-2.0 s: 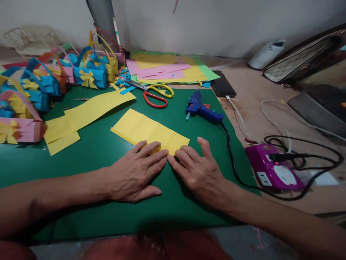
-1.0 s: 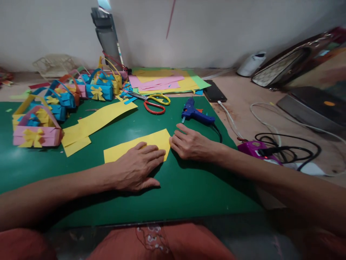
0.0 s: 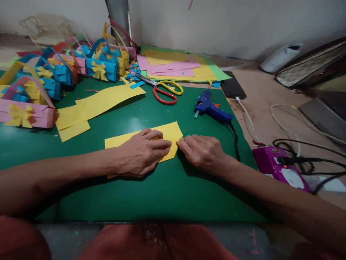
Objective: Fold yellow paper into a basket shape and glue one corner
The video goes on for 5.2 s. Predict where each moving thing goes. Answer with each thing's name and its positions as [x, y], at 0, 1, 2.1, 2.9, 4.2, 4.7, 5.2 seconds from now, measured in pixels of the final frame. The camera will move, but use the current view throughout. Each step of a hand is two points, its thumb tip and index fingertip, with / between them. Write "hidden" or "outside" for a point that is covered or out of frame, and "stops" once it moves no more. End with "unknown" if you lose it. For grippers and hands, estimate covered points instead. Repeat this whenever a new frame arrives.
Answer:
left hand: [160, 160]/[169, 153] [158, 160]/[168, 155] [155, 155]/[171, 144] [156, 155]/[174, 142] [158, 165]/[172, 159] [162, 165]/[173, 158] [165, 163]/[173, 141]
right hand: [183, 144]/[185, 149] [177, 165]/[177, 164] [179, 149]/[178, 152] [174, 162]/[175, 163] [188, 132]/[188, 138] [191, 130]/[190, 135] [186, 147]/[177, 145]

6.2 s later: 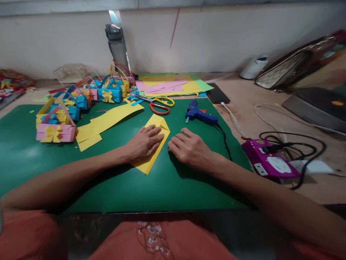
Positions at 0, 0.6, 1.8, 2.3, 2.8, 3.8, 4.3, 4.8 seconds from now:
creased yellow paper sheet: [150, 144] [154, 145] [158, 139] [158, 138] [158, 137] [159, 137] [159, 138] [155, 138]
left hand: [160, 143]/[164, 139] [158, 137]/[165, 131] [159, 163]/[157, 167] [156, 156]/[153, 163] [154, 155]/[150, 162] [154, 154]/[148, 161] [151, 152]/[149, 157] [157, 178]/[161, 164]
right hand: [172, 144]/[173, 145] [165, 165]/[163, 161] [166, 158]/[165, 164] [167, 155]/[168, 163] [169, 154]/[169, 161] [172, 163]/[164, 161] stops

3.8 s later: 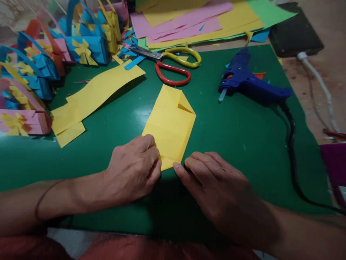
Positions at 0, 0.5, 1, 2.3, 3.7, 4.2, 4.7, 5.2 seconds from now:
creased yellow paper sheet: [168, 129] [168, 131] [162, 131] [151, 138] [147, 141] [149, 139] stops
left hand: [160, 157]/[151, 165] [154, 155]/[152, 160] [163, 195]/[169, 171] [165, 194]/[167, 168] [145, 178]/[165, 161] [146, 179]/[166, 162] [147, 182]/[166, 166] [150, 187]/[169, 169]
right hand: [189, 179]/[174, 167] [189, 178]/[174, 165] [188, 176]/[176, 167] [174, 163]/[181, 160] [165, 190]/[170, 184] [179, 156]/[182, 159] [162, 197]/[167, 190] [176, 159]/[181, 158]

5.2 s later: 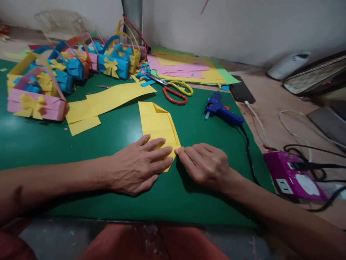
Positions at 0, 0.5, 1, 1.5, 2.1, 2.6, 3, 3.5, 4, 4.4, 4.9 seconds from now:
creased yellow paper sheet: [159, 136] [159, 135] [158, 134] [159, 135] [175, 134] [185, 139] [182, 140] [184, 138] [185, 138] [184, 133] [198, 150]
left hand: [158, 176]/[173, 162] [158, 175]/[171, 163] [157, 175]/[171, 162] [162, 181]/[170, 164] [171, 166]/[167, 157] [172, 156]/[164, 159] [159, 154]/[159, 159] [165, 154]/[162, 158] [160, 153]/[167, 149] [161, 149]/[173, 147] [176, 162]/[179, 164]
right hand: [180, 153]/[182, 154] [182, 148]/[184, 151] [183, 149]/[184, 151] [182, 150]/[177, 150] [184, 149]/[183, 151] [191, 161]/[185, 161] [207, 157]/[203, 160] [203, 153]/[203, 159] [210, 153]/[203, 153] [200, 154]/[203, 154] [206, 141]/[202, 128]

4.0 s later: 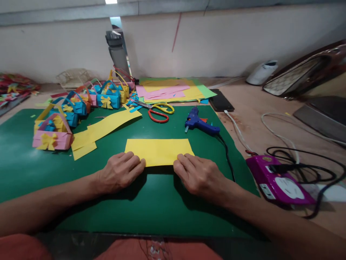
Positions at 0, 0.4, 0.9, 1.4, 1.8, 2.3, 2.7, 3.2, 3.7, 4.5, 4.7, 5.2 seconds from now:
creased yellow paper sheet: [159, 152] [158, 148] [171, 162] [171, 164] [175, 168] [180, 159] [173, 160] [173, 160] [172, 160] [163, 162] [162, 166] [160, 166]
left hand: [139, 167]/[146, 164] [141, 164]/[150, 161] [152, 174]/[153, 176] [152, 178]/[151, 180] [152, 175]/[157, 173] [143, 172]/[147, 149] [140, 149]/[139, 140] [142, 154]/[146, 144] [140, 154]/[147, 156] [133, 137]/[136, 134] [134, 143]/[138, 139] [143, 167]/[150, 165]
right hand: [179, 164]/[177, 164] [173, 165]/[179, 165] [177, 153]/[174, 142] [176, 154]/[173, 145] [181, 152]/[173, 145] [188, 149]/[180, 144] [191, 155]/[175, 150] [188, 155]/[175, 148] [185, 157]/[167, 148] [170, 204]/[166, 198] [166, 206]/[166, 209] [162, 204]/[163, 209]

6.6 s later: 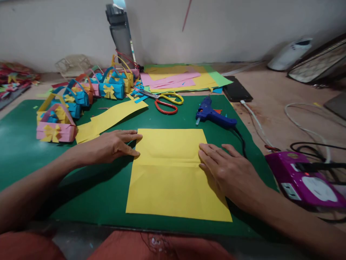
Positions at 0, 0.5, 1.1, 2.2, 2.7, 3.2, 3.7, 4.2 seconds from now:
creased yellow paper sheet: [173, 165] [167, 162] [173, 159] [176, 158] [180, 157] [184, 163] [185, 164] [186, 161]
left hand: [130, 151]/[140, 154] [126, 156]/[136, 152] [136, 162]/[144, 161] [140, 142]/[145, 144] [149, 145]/[150, 143] [152, 157]/[158, 147] [155, 155]/[160, 144] [155, 153]/[162, 141]
right hand: [205, 161]/[197, 154] [190, 161]/[179, 153] [199, 161]/[188, 153] [170, 162]/[161, 155] [168, 157]/[160, 150] [168, 158]/[162, 155] [180, 157]/[171, 162] [182, 152]/[173, 155]

